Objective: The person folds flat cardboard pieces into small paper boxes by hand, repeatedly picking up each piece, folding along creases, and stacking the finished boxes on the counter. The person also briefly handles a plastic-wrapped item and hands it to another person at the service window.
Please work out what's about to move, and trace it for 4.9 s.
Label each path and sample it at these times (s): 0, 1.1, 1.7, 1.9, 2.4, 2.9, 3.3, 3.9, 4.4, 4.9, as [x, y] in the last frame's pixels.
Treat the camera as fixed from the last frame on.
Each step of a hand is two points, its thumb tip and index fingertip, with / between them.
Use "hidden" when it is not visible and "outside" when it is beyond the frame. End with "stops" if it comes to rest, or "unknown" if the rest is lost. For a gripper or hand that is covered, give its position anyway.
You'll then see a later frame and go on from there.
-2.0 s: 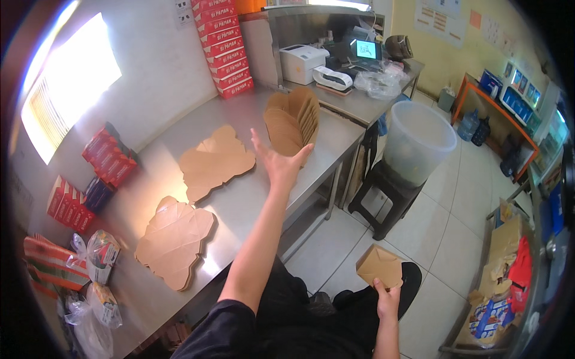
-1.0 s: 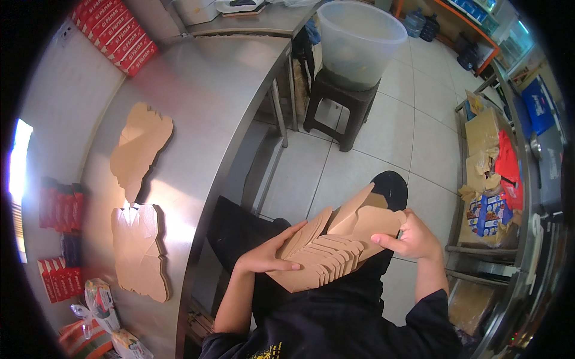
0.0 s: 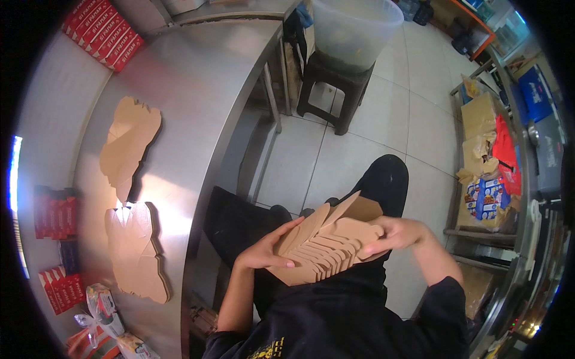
stack of nested brown paper boxes: [316, 251] [321, 258] [315, 253] [297, 192] [198, 40] [192, 36] stops
folded brown paper box: [358, 224] [354, 236] hidden hidden hidden hidden hidden hidden hidden hidden
brown cardboard box blank: [128, 145] [128, 145] [128, 145] [128, 145] [128, 145] [124, 134] [119, 133] [125, 134] [73, 121] [321, 197]
left hand: [296, 268]/[302, 219] [302, 259]/[317, 225] [300, 263]/[311, 218] [285, 234]/[265, 169] [223, 64]/[168, 62] [146, 152]/[138, 141] [136, 144]/[129, 148] [151, 151]/[143, 141] [70, 142]/[66, 129] [323, 261]/[334, 238]
right hand: [366, 250]/[352, 245] [321, 269]/[306, 254] [342, 254]/[325, 241] [396, 170]/[391, 163] [329, 204]/[327, 197] [324, 206]/[321, 201] [325, 207]/[322, 201] [325, 209]/[322, 203] [325, 208]/[321, 202] [356, 188]/[352, 175]

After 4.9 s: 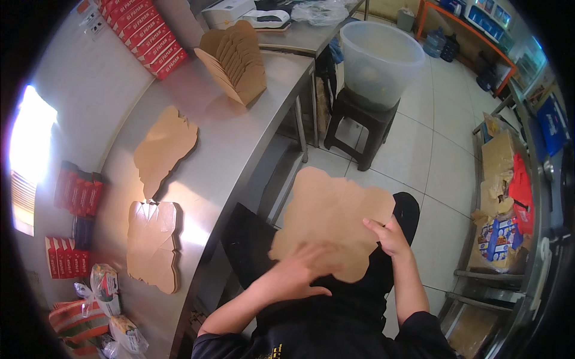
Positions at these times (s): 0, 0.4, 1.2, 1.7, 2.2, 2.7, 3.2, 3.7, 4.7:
brown cardboard box blank: [332, 223] [320, 230] [334, 243] [319, 216] [318, 214] [329, 222] [314, 213] [315, 213] [311, 205]
left hand: [326, 281]/[339, 261] [297, 220]/[302, 209] [327, 216]/[322, 204] [296, 190]/[292, 192] [293, 202]/[277, 185] [314, 218]/[311, 210] [319, 224]/[317, 209] [287, 203]/[284, 197] [291, 213]/[294, 214]
right hand: [367, 219]/[365, 208] [358, 206]/[377, 180] [328, 206]/[345, 189] [347, 208]/[341, 203] [334, 223]/[336, 219] [331, 208]/[346, 194] [327, 225]/[330, 221] [329, 233]/[332, 227] [347, 209]/[345, 201]

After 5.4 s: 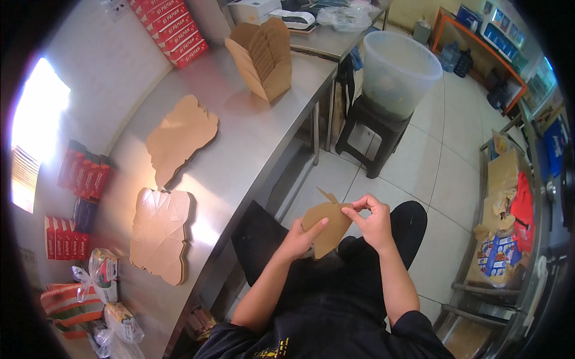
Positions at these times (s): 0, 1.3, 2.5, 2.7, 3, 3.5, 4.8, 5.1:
brown cardboard box blank: [327, 224] [322, 233] [317, 222] [317, 217] [311, 210] [311, 204] [322, 234] [310, 224]
left hand: [326, 220]/[327, 215] [318, 221]/[328, 221] [300, 208]/[314, 208] [302, 210]/[316, 208] [309, 217]/[317, 212] [301, 211]/[315, 209] [325, 265]/[332, 247] [306, 219]/[312, 214]
right hand: [345, 210]/[352, 206] [342, 215]/[342, 212] [324, 252]/[326, 236] [322, 245]/[327, 234] [325, 223]/[330, 224] [329, 222]/[337, 225] [333, 224]/[330, 219] [324, 244]/[325, 240]

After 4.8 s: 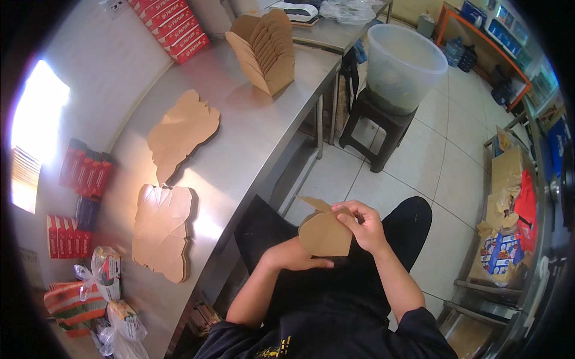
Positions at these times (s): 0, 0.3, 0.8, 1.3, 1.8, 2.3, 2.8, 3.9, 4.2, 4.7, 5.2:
brown cardboard box blank: [325, 231] [314, 220] [314, 212] [319, 213] [321, 219] [323, 226] [315, 230] [316, 239] [315, 235] [312, 237] [318, 249]
left hand: [329, 262]/[336, 244] [309, 215]/[315, 209] [306, 213]/[319, 211] [304, 214]/[321, 210] [303, 215]/[317, 212] [309, 215]/[319, 216] [307, 219]/[317, 219] [314, 230]/[322, 224] [313, 226]/[321, 222] [308, 225]/[318, 224] [313, 238]/[325, 235]
right hand: [337, 221]/[334, 215] [328, 241]/[328, 237] [331, 222]/[340, 226] [331, 220]/[338, 199] [334, 219]/[344, 198] [340, 209]/[340, 207] [330, 220]/[335, 216] [325, 224]/[331, 217] [324, 221]/[330, 219] [326, 222]/[328, 221] [329, 238]/[332, 227]

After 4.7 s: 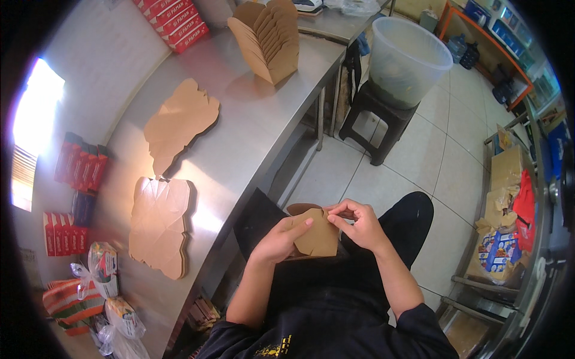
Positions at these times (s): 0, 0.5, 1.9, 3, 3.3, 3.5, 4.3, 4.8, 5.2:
stack of nested brown paper boxes: [267, 42] [267, 42] [267, 42] [340, 234] [345, 236] [342, 234] [342, 241] [343, 258] [343, 268]
brown cardboard box blank: [314, 232] [320, 244] [349, 179] [401, 185] [392, 190] [383, 194] [385, 215] [390, 244] [391, 263]
left hand: [311, 219]/[321, 218] [316, 233]/[327, 229] [286, 56]/[223, 50] [320, 251]/[319, 206] [322, 253]/[324, 207] [320, 253]/[323, 207] [317, 258]/[326, 219] [312, 267]/[331, 232] [321, 269]/[340, 240]
right hand: [330, 216]/[332, 216] [332, 233]/[336, 222] [356, 192]/[366, 179] [406, 209]/[408, 178] [394, 217]/[404, 182] [380, 230]/[397, 184] [377, 256]/[381, 211] [417, 221]/[412, 209] [385, 256]/[376, 256]

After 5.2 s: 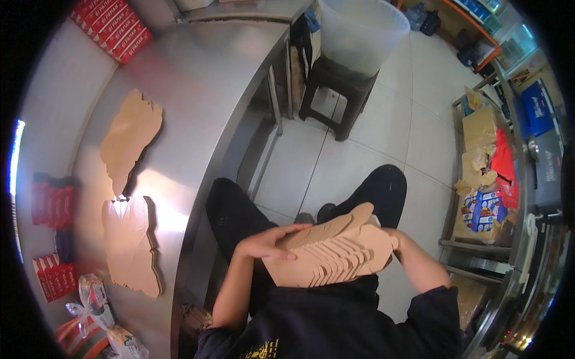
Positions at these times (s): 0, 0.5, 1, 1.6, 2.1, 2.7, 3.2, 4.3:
stack of nested brown paper boxes: [319, 255] [320, 255] [316, 257] [317, 254] [319, 251] [234, 95] [191, 40] [191, 40]
brown cardboard box blank: [371, 241] [367, 242] [356, 244] hidden hidden hidden hidden hidden
brown cardboard box blank: [130, 137] [130, 137] [130, 137] [130, 137] [130, 137] [130, 137] [130, 137] [105, 131]
left hand: [294, 261]/[310, 227] [299, 257]/[312, 228] [294, 248]/[314, 230] [295, 242]/[314, 230] [298, 250]/[316, 230] [241, 155]/[200, 103] [198, 96]/[165, 82] [93, 143]/[89, 138]
right hand: [363, 235]/[354, 235] [356, 237]/[350, 240] [343, 247]/[335, 244] [336, 259]/[327, 248] [337, 260]/[325, 250] [360, 191]/[357, 189] [328, 217]/[327, 211] [322, 221]/[322, 212]

